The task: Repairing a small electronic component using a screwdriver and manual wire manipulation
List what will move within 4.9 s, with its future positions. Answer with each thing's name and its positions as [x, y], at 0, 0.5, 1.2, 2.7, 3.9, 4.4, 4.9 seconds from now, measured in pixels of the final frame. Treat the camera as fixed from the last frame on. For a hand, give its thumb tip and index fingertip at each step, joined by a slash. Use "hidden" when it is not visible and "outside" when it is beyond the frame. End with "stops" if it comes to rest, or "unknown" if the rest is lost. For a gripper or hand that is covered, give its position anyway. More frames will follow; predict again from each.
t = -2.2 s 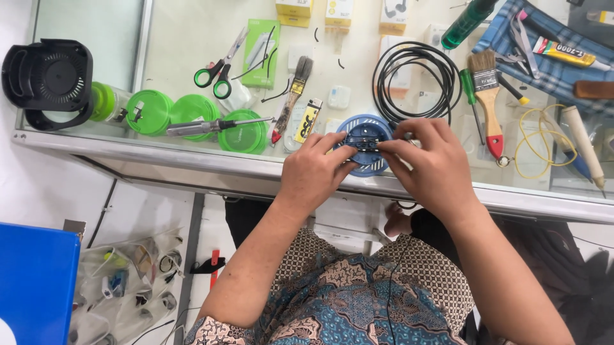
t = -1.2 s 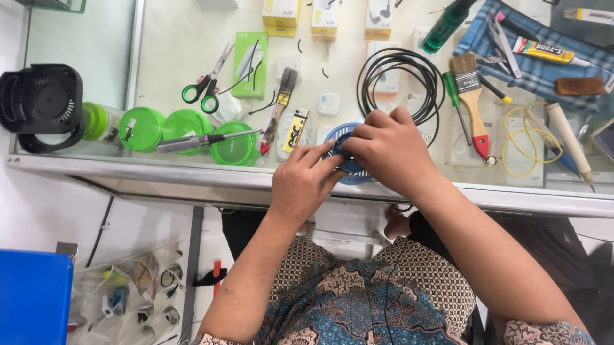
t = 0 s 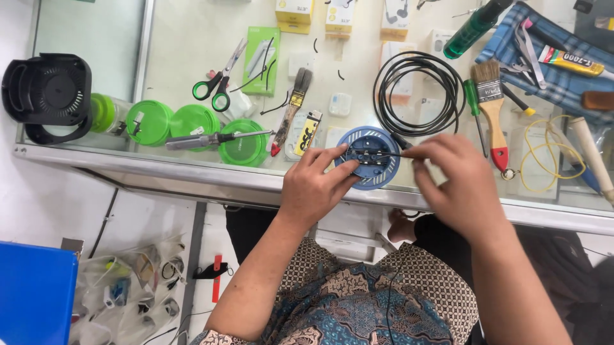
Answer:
left hand: [355, 173]/[356, 164] [356, 174]/[357, 163] [356, 172]/[355, 162] [357, 175]/[357, 158] [353, 177]/[358, 154] [278, 218]/[279, 201] [292, 166]/[299, 173]
right hand: [416, 161]/[404, 154] [399, 165]/[397, 154] [384, 157]/[394, 165] [382, 162]/[387, 158] [391, 176]/[388, 154] [478, 182]/[476, 173] [479, 179]/[474, 180]

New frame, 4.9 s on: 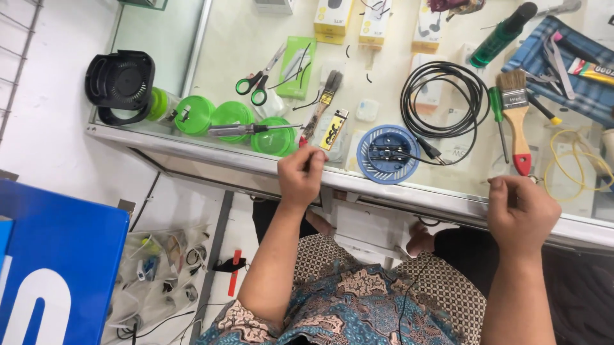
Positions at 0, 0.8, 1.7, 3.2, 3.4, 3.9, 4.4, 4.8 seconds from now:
left hand: [319, 153]/[325, 160] [341, 157]/[345, 159] [344, 157]/[346, 158] [184, 138]/[182, 135] [170, 123]/[155, 105] [214, 140]/[218, 140] [357, 166]/[366, 168] [355, 162]/[363, 165]
right hand: [501, 182]/[496, 183] [398, 162]/[391, 153] [391, 187]/[391, 170] [428, 160]/[423, 158] [427, 157]/[421, 156] [428, 160]/[423, 156] [398, 158]/[392, 157] [396, 165]/[391, 156]

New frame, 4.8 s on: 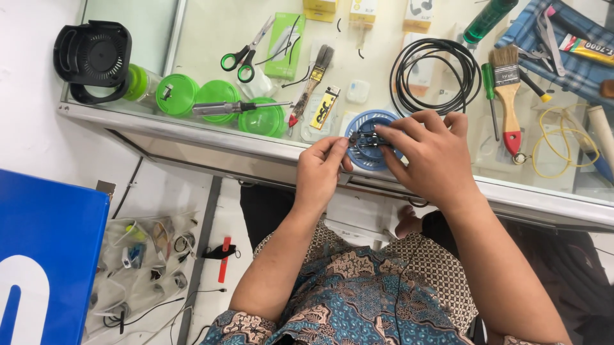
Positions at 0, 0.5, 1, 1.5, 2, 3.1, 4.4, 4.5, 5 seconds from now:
left hand: [345, 141]/[353, 143] [341, 140]/[347, 137] [337, 139]/[342, 138] [350, 140]/[353, 139] stops
right hand: [386, 143]/[381, 133] [384, 144]/[386, 139] [389, 146]/[391, 135] [385, 146]/[382, 141] [386, 138]/[389, 141] [383, 130]/[385, 130] [390, 147]/[390, 136] [384, 147]/[386, 142] [390, 136]/[382, 139]

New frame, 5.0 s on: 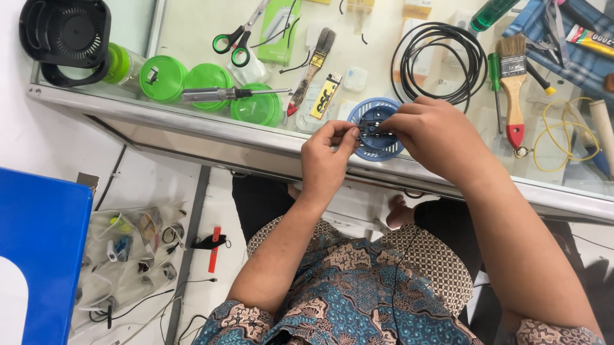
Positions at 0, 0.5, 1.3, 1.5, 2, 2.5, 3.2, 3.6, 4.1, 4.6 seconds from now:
small black plastic clamp: [363, 127] [371, 126] [370, 126] [370, 125] [374, 126] [373, 116] [371, 117] [369, 118] [365, 114] [359, 110]
left hand: [354, 130]/[354, 129] [362, 129]/[367, 123] [355, 133]/[365, 127] [354, 131]/[365, 125] [366, 126]/[374, 122] [364, 117]/[373, 109] [369, 129]/[375, 127] [359, 120]/[368, 112] [358, 115]/[363, 117] [355, 122]/[355, 104]

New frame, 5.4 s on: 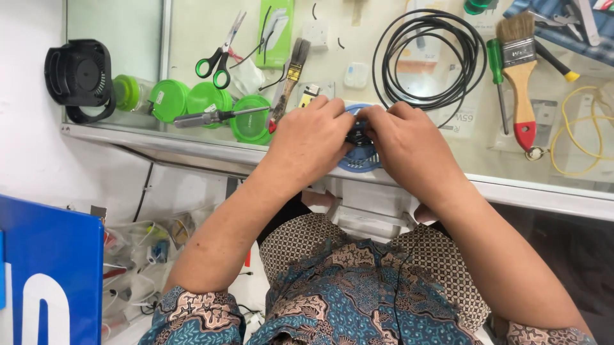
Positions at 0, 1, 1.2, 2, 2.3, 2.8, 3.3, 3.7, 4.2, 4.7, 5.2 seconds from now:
coiled black power cable: [429, 60] [434, 61] [434, 61] [428, 62] [424, 63] [415, 61] [409, 54] [410, 54] [410, 57] stops
left hand: [344, 145]/[342, 129] [344, 133]/[342, 129] [346, 142]/[341, 131] [355, 151]/[348, 133] [344, 131]/[345, 114] [365, 169]/[326, 110] [358, 156]/[337, 119] stops
right hand: [373, 128]/[367, 121] [374, 129]/[366, 113] [374, 129]/[366, 115] [376, 136]/[368, 122] [375, 136]/[368, 130] [360, 142]/[355, 131] [351, 141]/[350, 129] stops

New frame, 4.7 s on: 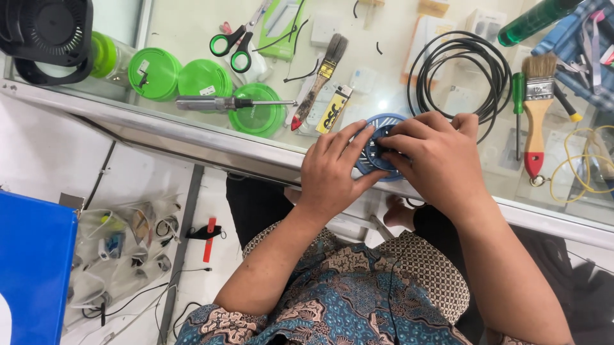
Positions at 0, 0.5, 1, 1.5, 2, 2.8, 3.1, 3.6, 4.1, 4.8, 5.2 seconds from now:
coiled black power cable: [460, 80] [460, 79] [459, 79] [460, 85] [460, 89] [467, 87] [471, 85] stops
left hand: [390, 169]/[371, 128] [390, 170]/[372, 128] [390, 168]/[371, 127] [387, 170]/[369, 124] [324, 152]/[315, 128] [115, 80]/[112, 77] [100, 77]/[96, 76] [387, 150]/[386, 141] [382, 145]/[382, 140] [375, 148]/[382, 139] [237, 112]/[234, 89]
right hand: [383, 153]/[382, 144] [384, 150]/[384, 140] [382, 154]/[380, 141] [384, 153]/[385, 149] [389, 151]/[385, 143] [387, 175]/[384, 143] [388, 174]/[386, 141] [391, 175]/[394, 147] [389, 172]/[391, 142] [388, 171]/[391, 141] [384, 172]/[387, 140]

